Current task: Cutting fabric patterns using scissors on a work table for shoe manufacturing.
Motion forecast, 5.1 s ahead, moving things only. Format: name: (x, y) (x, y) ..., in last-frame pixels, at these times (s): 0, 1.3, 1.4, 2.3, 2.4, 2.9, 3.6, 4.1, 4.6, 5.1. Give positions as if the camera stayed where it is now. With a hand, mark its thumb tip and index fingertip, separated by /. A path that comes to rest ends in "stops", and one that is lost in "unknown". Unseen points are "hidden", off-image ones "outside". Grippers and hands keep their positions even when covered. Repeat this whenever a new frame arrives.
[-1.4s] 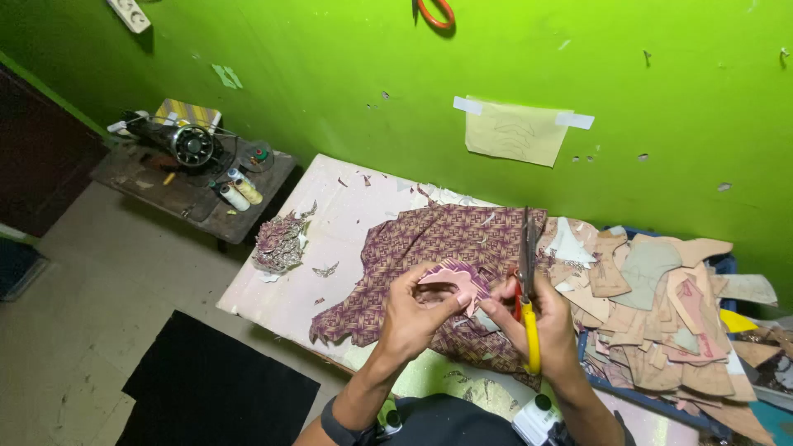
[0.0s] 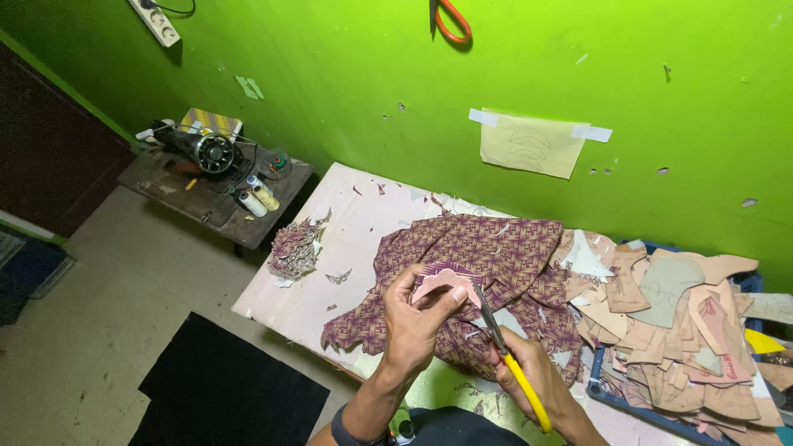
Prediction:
scissors with yellow and red handles: (503, 349) (521, 333) (535, 323) (510, 357) (508, 357) (508, 355) (509, 353) (513, 349) (554, 324) (525, 348)
pink paper template: (449, 285) (451, 284) (457, 289) (458, 293) (459, 293) (460, 295) (468, 299) (469, 296) (484, 317) (465, 301)
small purple patterned fabric piece: (451, 270) (452, 270) (459, 275) (462, 280) (461, 280) (462, 280) (469, 284) (470, 281) (494, 306) (470, 286)
left hand: (459, 291)/(450, 278) (463, 293)/(456, 277) (469, 301)/(463, 286) (471, 302)/(466, 292) (472, 303)/(467, 292) (471, 305)/(468, 293) (480, 311)/(480, 300) (480, 307)/(478, 294) (491, 329)/(489, 320) (464, 298)/(467, 294)
right hand: (502, 370)/(500, 364) (513, 349)/(506, 349) (509, 337)/(513, 330) (494, 370)/(500, 365) (496, 371)/(498, 368) (502, 374)/(502, 371) (506, 375)/(501, 362) (502, 370)/(506, 372) (504, 326)/(522, 318) (507, 359)/(515, 353)

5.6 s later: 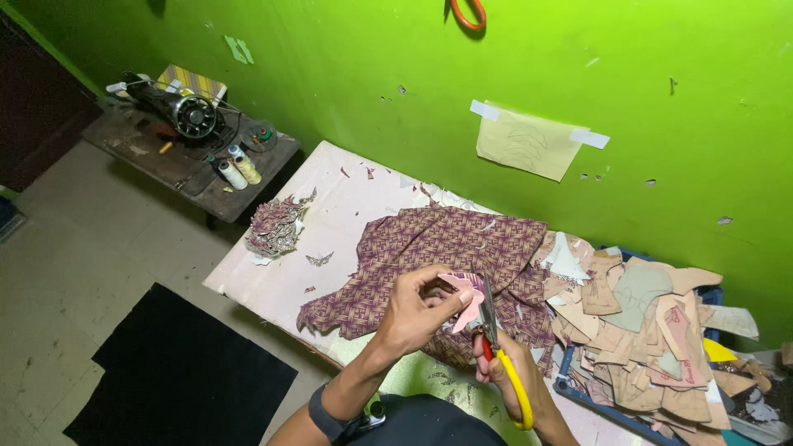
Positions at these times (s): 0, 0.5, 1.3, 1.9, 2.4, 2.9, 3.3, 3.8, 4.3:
scissors with yellow and red handles: (494, 347) (498, 348) (501, 350) (508, 355) (508, 354) (505, 351) (503, 350) (500, 348) (492, 337)
pink paper template: (466, 299) (467, 299) (466, 299) (467, 298) (466, 299) (473, 300) (473, 296) (472, 292) (471, 283)
small purple patterned fabric piece: (472, 281) (473, 281) (473, 282) (478, 288) (478, 290) (486, 291) (485, 288) (483, 285) (480, 276)
left hand: (468, 295)/(467, 292) (467, 295)/(467, 291) (466, 294)/(467, 291) (468, 304)/(461, 295) (467, 300)/(459, 290) (471, 299)/(468, 288) (467, 296)/(468, 286) (464, 293)/(467, 285) (466, 288)/(463, 275)
right hand: (494, 363)/(478, 356) (500, 366)/(487, 365) (500, 370)/(495, 366) (496, 376)/(502, 360) (494, 378)/(511, 367) (495, 372)/(498, 353) (492, 368)/(493, 353) (488, 368)/(490, 351) (486, 357)/(472, 335)

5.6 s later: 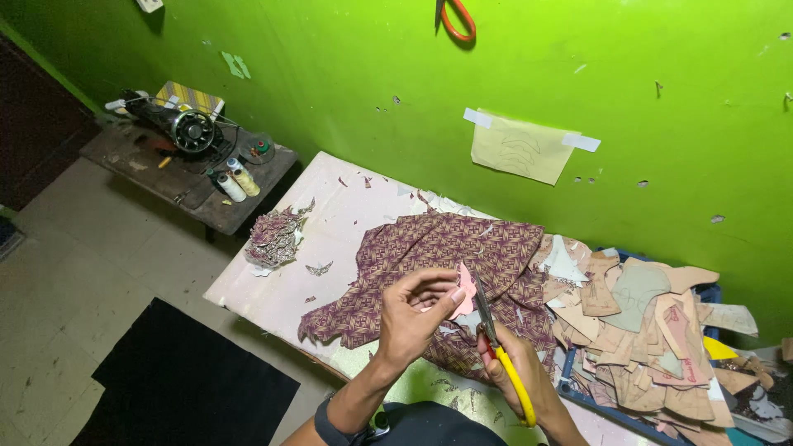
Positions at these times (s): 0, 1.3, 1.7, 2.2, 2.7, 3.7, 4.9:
scissors with yellow and red handles: (496, 344) (543, 329) (493, 350) (489, 346) (490, 346) (513, 345) (465, 391)
pink paper template: (465, 292) (469, 302) (460, 290) (462, 295) (464, 296) (434, 327) (359, 365)
small purple patterned fabric piece: (471, 282) (479, 292) (469, 280) (467, 285) (469, 287) (429, 325) hidden
left hand: (458, 296)/(454, 273) (462, 300)/(467, 288) (451, 291)/(453, 273) (456, 294)/(458, 279) (458, 296)/(460, 278) (425, 327)/(432, 297) (359, 357)/(357, 354)
right hand: (489, 365)/(484, 352) (497, 330)/(508, 329) (477, 359)/(474, 351) (477, 358)/(477, 358) (489, 367)/(483, 363) (497, 352)/(515, 348) (395, 362)/(402, 354)

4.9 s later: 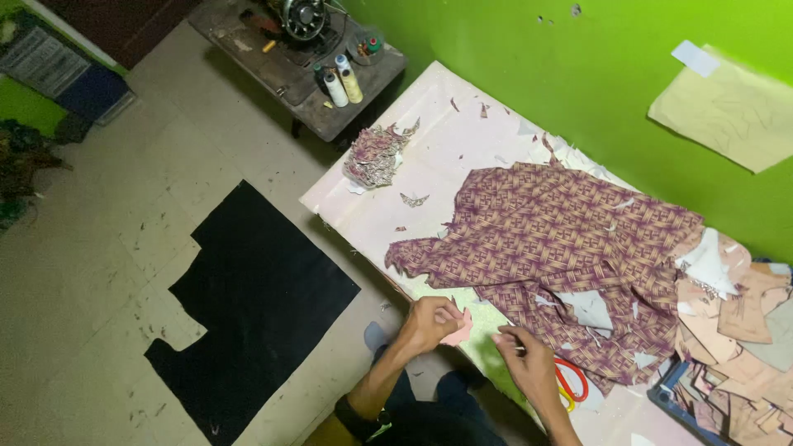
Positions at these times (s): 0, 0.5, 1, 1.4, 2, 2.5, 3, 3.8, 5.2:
pink paper template: (458, 331) (399, 304) (387, 263) (369, 241) (400, 231) (422, 223) (389, 240) (450, 326) (473, 301)
small purple patterned fabric piece: hidden (366, 288) (320, 242) (338, 206) (370, 163) (374, 153) (377, 145) stops
left hand: (461, 323)/(458, 319) (355, 288)/(357, 284) (314, 235)/(314, 233) (335, 199)/(336, 197) (363, 153)/(365, 151) (362, 143)/(363, 141) (375, 191)/(378, 196) (442, 327)/(440, 323) (488, 304)/(485, 306)
right hand: (497, 339)/(504, 331) (364, 281)/(368, 283) (352, 229)/(351, 227) (333, 209)/(338, 205) (378, 156)/(380, 160) (399, 179)/(400, 179) (386, 196)/(387, 196) (453, 394)/(459, 393) (570, 419)/(581, 413)

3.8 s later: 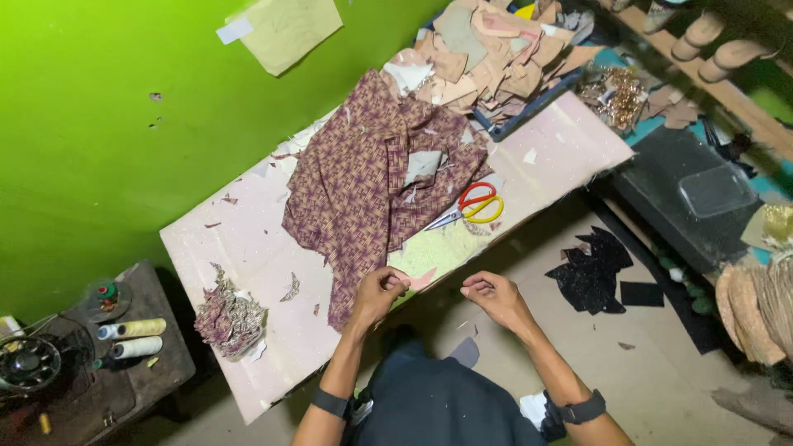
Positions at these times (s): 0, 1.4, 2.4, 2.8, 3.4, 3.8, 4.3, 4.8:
scissors with yellow and red handles: (467, 208) (487, 201) (422, 199) (391, 207) (377, 191) (384, 187) (412, 178) (417, 162)
pink paper template: (420, 280) (403, 253) (424, 227) stops
large purple patterned fabric: (374, 183) (374, 183) (374, 183) (373, 166) (351, 164) (359, 168) (368, 171) (361, 171)
left hand: (408, 283)/(405, 284) (398, 238)/(399, 241) (371, 294)/(380, 305) (360, 273)/(359, 272) (275, 236)/(278, 226) (291, 230)/(302, 226) (306, 249)/(329, 227) (280, 281)/(317, 250)
right hand: (466, 290)/(468, 284) (505, 203)/(502, 193) (425, 218)/(431, 208) (394, 225)/(400, 214) (376, 204)/(377, 201) (380, 208)/(387, 201) (408, 198)/(414, 192) (414, 184)/(418, 178)

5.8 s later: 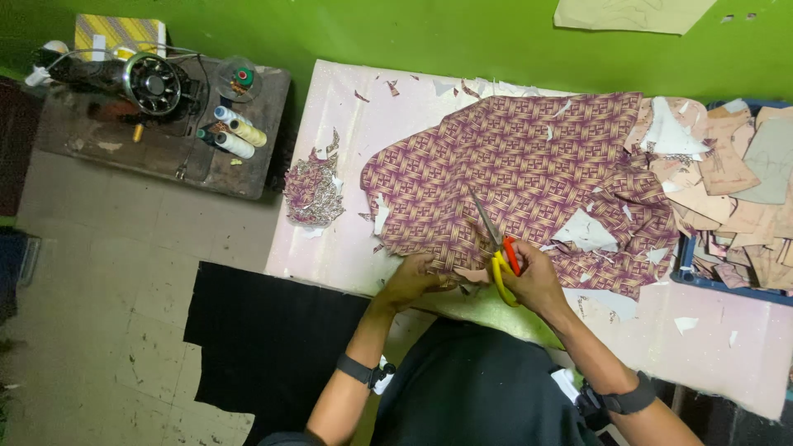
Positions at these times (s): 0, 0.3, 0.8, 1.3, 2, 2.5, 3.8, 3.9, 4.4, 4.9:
scissors with yellow and red handles: (499, 250) (476, 238) (470, 233) (466, 234) (506, 215) (578, 211) (599, 213) (602, 215) (562, 299) (559, 222)
pink paper template: (472, 274) (452, 263) (448, 262) (435, 262) (459, 221) (491, 210) (503, 228) (497, 222) (486, 209) (491, 224)
large purple patterned fabric: (520, 192) (511, 188) (518, 189) (517, 188) (527, 187) (509, 188) (528, 182) (528, 177) (558, 184) (537, 191)
left hand: (445, 276)/(453, 265) (443, 277)/(453, 262) (439, 274)/(451, 257) (440, 259)/(445, 256) (447, 234)/(450, 220) (471, 236)/(476, 226) (489, 246)/(499, 250) (486, 241)/(497, 239) (475, 227)/(487, 224) (487, 251)/(498, 242)
right hand: (497, 271)/(498, 256) (475, 259)/(481, 250) (466, 254)/(475, 245) (462, 252)/(477, 250) (486, 233)/(485, 238) (508, 226)/(544, 219) (536, 236)/(564, 230) (541, 237)/(569, 233) (549, 311)/(546, 314) (513, 245)/(533, 241)

